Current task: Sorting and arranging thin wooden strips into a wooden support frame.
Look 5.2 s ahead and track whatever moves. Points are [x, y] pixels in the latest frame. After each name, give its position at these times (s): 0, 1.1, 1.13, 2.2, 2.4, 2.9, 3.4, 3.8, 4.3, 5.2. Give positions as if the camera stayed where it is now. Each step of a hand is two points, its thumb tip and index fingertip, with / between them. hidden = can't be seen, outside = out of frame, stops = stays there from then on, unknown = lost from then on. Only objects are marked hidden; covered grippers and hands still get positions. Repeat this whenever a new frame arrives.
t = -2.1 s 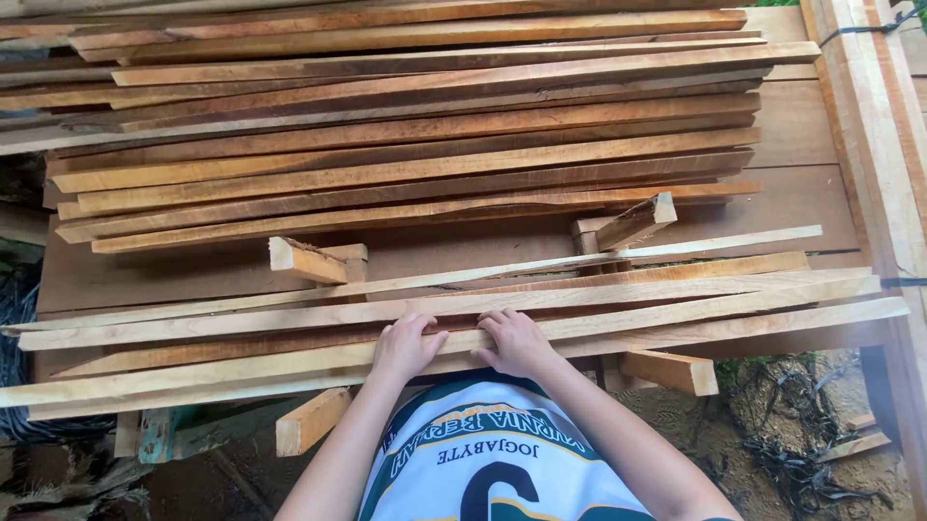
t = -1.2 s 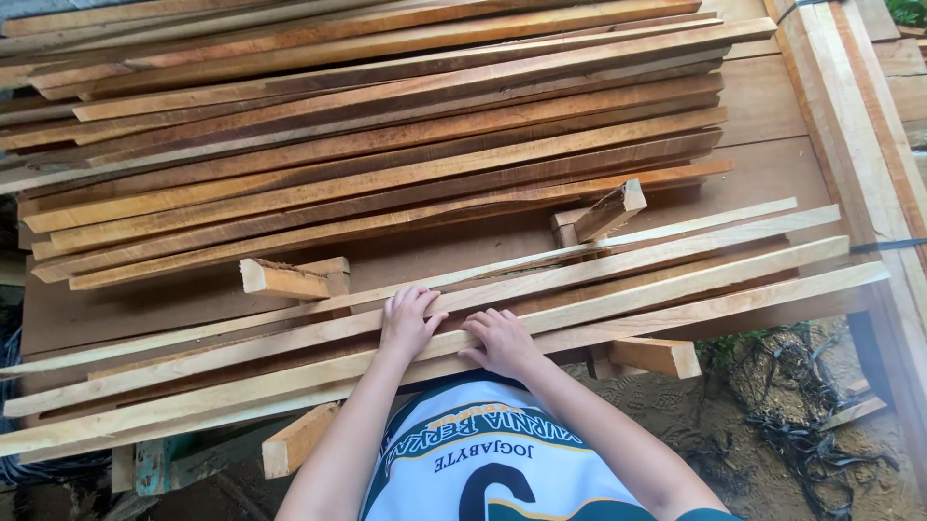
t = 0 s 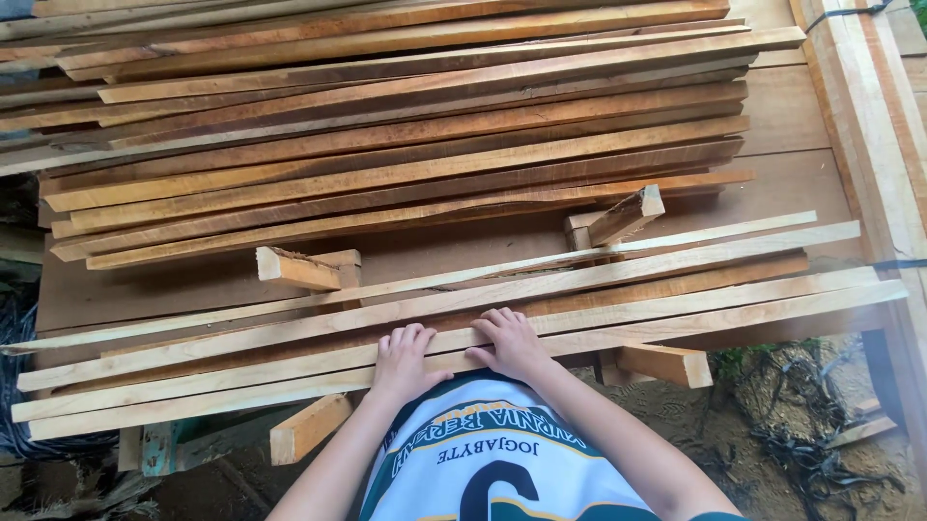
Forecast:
pale wooden strip with tapered end: [420, 281] [420, 281] [420, 281] [431, 296] [435, 295] [438, 309] [431, 307] [429, 303] [424, 306] [431, 306]
pale wooden strip: [437, 304] [445, 319] stops
left hand: [449, 375]/[433, 333] [453, 362]/[425, 310] [454, 365]/[425, 311] [451, 387]/[423, 316] [459, 373]/[418, 310] [445, 338]/[416, 305] [453, 353]/[418, 303] [457, 349]/[425, 302] [457, 338]/[436, 306] [452, 375]/[437, 301]
right hand: [471, 351]/[473, 326] [481, 322]/[477, 305] [481, 322]/[477, 306] [476, 298]/[478, 281] [483, 299]/[484, 279] [489, 308]/[497, 292] [467, 300]/[484, 294] [455, 301]/[481, 293] [445, 295]/[482, 302] [484, 371]/[476, 286]

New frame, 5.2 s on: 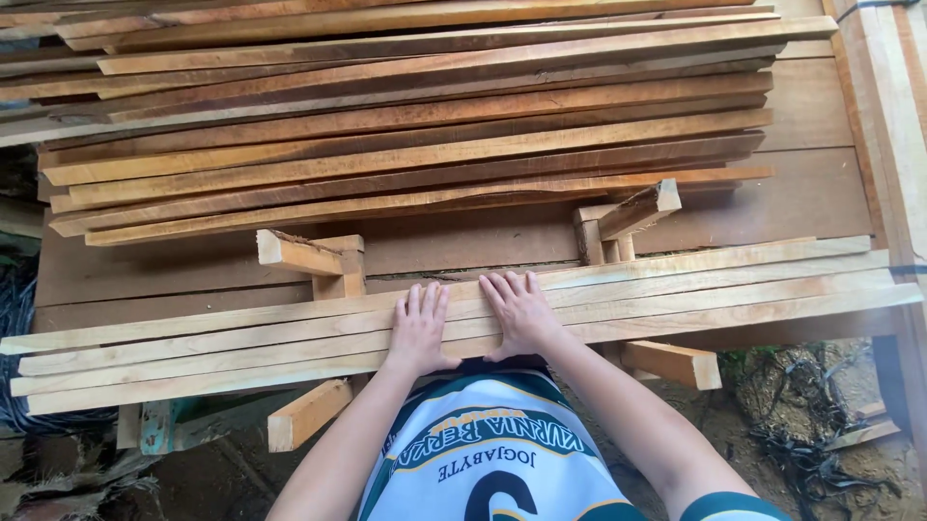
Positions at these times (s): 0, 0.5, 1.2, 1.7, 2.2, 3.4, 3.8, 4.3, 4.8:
reddish wooden strip with dark knot: [398, 9] [398, 9] [398, 9] [398, 9] [398, 9] outside outside [446, 250] [464, 343]
left hand: [456, 364]/[443, 289] [453, 367]/[444, 290] [473, 333]/[442, 278] [463, 306]/[439, 294] [459, 295]/[438, 292] [370, 26]/[349, 13] [384, 59]/[353, 96] [396, 280]/[370, 293] [429, 341]/[408, 324]
right hand: [489, 361]/[484, 275] [488, 361]/[483, 274] [458, 295]/[488, 285] [456, 294]/[485, 291] [461, 290]/[486, 284] [471, 21]/outside [501, 67]/[529, 76] [524, 270]/[538, 256] [511, 332]/[519, 308]

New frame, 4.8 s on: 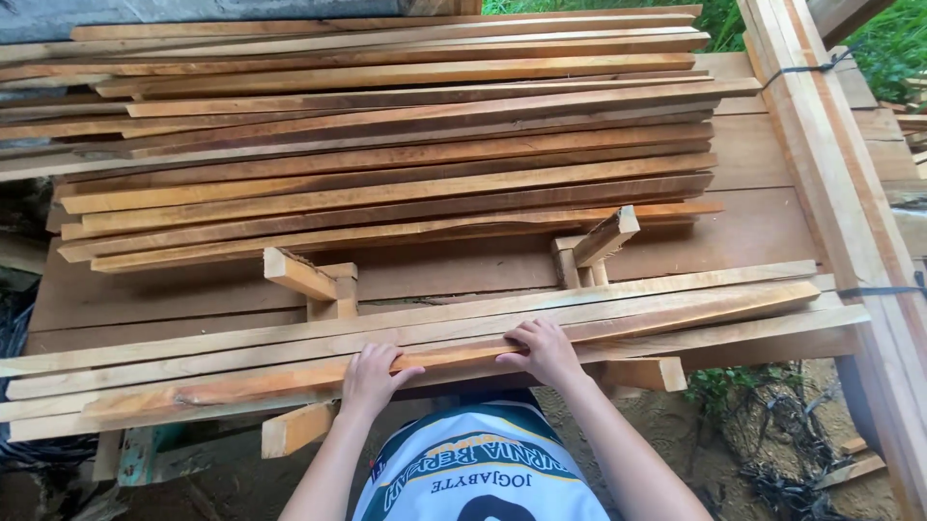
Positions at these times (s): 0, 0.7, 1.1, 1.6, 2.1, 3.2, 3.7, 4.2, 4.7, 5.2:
reddish wooden strip with dark knot: [456, 356] [461, 370] [469, 366] [466, 367] [464, 368] [463, 365] [473, 351] [571, 334] hidden hidden
golden-brown wooden strip: [408, 75] [408, 75] [408, 75] [408, 75] [408, 75] [408, 75] [408, 75] [408, 75] [419, 76] [423, 118]
left hand: [420, 372]/[400, 356] [408, 393]/[405, 369] [408, 387]/[402, 369] [412, 392]/[410, 366] [414, 391]/[408, 371] [429, 389]/[424, 365] [464, 367]/[457, 355] [461, 218]/[455, 235] [350, 100]/[335, 84] [362, 139]/[346, 145]
right hand: [499, 360]/[506, 337] [511, 378]/[511, 352] [509, 378]/[511, 349] [508, 376]/[506, 349] [499, 377]/[508, 355] [479, 371]/[488, 344] [457, 303]/[472, 296] [436, 156]/[439, 150] [470, 100]/[475, 76] [492, 135]/[495, 126]

